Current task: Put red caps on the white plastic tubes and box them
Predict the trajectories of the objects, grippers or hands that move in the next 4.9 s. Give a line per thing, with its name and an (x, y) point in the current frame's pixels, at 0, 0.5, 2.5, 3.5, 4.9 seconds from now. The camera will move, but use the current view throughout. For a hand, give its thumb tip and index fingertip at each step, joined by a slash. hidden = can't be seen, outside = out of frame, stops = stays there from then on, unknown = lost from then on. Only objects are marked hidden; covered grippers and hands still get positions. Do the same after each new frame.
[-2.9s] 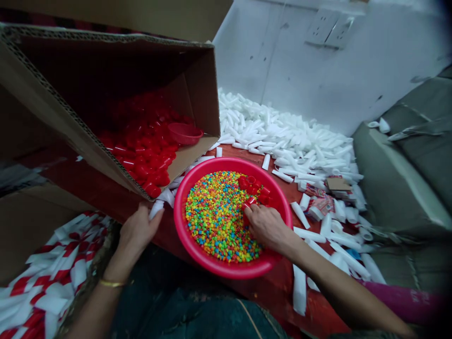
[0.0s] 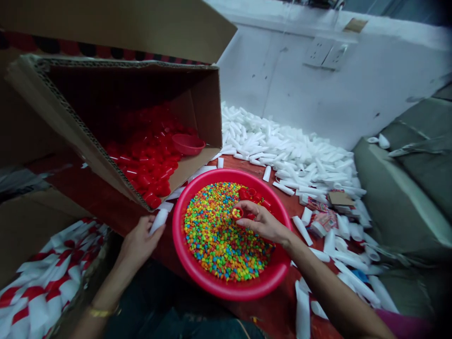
white plastic tube: (158, 222) (216, 225) hidden hidden hidden
red plastic cap: hidden hidden (234, 213) (229, 223) (233, 221)
left hand: (162, 223)/(157, 221) (217, 231)/(222, 216) unknown
right hand: (238, 222)/(234, 210) (238, 226)/(233, 213) (238, 216)/(235, 212) (233, 228)/(230, 225) (230, 224)/(239, 231)

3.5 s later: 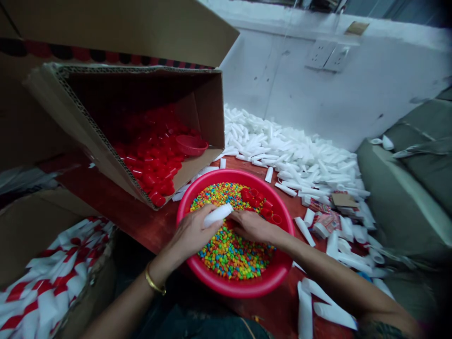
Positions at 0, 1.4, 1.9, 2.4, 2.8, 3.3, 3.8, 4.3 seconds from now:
white plastic tube: hidden hidden hidden hidden hidden hidden (149, 227) (212, 210)
left hand: (219, 218)/(218, 208) (222, 228)/(226, 215) unknown
right hand: (236, 227)/(232, 224) (232, 222)/(241, 230) (261, 210)/(264, 212) (246, 217)/(246, 212) (251, 218)/(238, 215) (243, 212)/(240, 212) (238, 223)/(236, 214) (232, 227)/(228, 213)

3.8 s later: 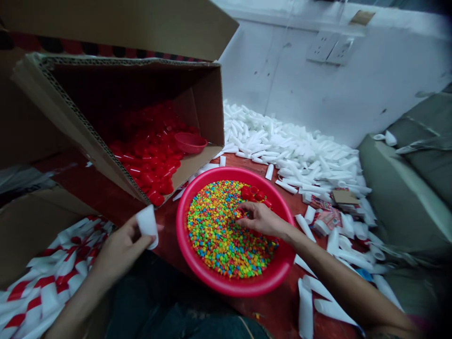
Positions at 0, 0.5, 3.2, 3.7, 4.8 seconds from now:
white plastic tube: (148, 227) (212, 209) hidden hidden hidden
white plastic tube: hidden hidden hidden (160, 238) (225, 227)
red plastic cap: hidden hidden (236, 218) (250, 213) (241, 222)
left hand: (153, 232)/(155, 223) (224, 207)/(226, 202) (173, 199)/(174, 193) (166, 244)/(165, 224) (233, 234)/(232, 222)
right hand: (238, 222)/(236, 213) (232, 226)/(228, 212) (238, 226)/(237, 217) (249, 222)/(245, 209) (244, 225)/(238, 218)

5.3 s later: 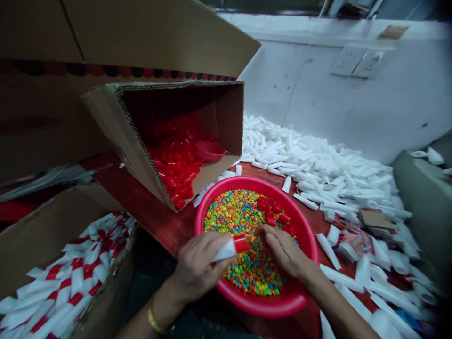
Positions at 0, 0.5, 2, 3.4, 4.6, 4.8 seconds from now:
white plastic tube: hidden hidden (157, 233) (233, 216) (234, 219) (236, 221)
red plastic cap: hidden hidden hidden (249, 235) (254, 231) (258, 226)
white plastic tube: hidden hidden (164, 245) (247, 210) stops
left hand: (230, 253)/(229, 236) (139, 252)/(138, 240) (158, 253)/(160, 239) (239, 218)/(240, 207) (239, 225)/(241, 215) (241, 226)/(245, 216)
right hand: (265, 233)/(259, 241) (255, 231)/(260, 242) (257, 237)/(262, 244) (260, 233)/(253, 221) (252, 243)/(247, 233) (262, 236)/(258, 225)

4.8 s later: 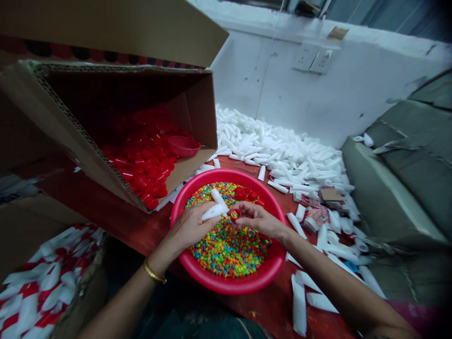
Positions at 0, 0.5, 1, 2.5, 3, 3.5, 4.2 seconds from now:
white plastic tube: (219, 200) (219, 200) (219, 200) (219, 200) (219, 200) (218, 188) (218, 212)
red plastic cap: hidden hidden hidden (264, 232) (241, 223) (233, 226) (245, 209)
left hand: (218, 217)/(221, 207) (221, 223)/(225, 216) (221, 224)/(221, 218) unknown
right hand: (237, 223)/(234, 214) (233, 222)/(232, 211) (226, 218)/(225, 222) (268, 234)/(266, 230) (242, 229)/(244, 223) (232, 235)/(231, 228) (241, 217)/(238, 208)

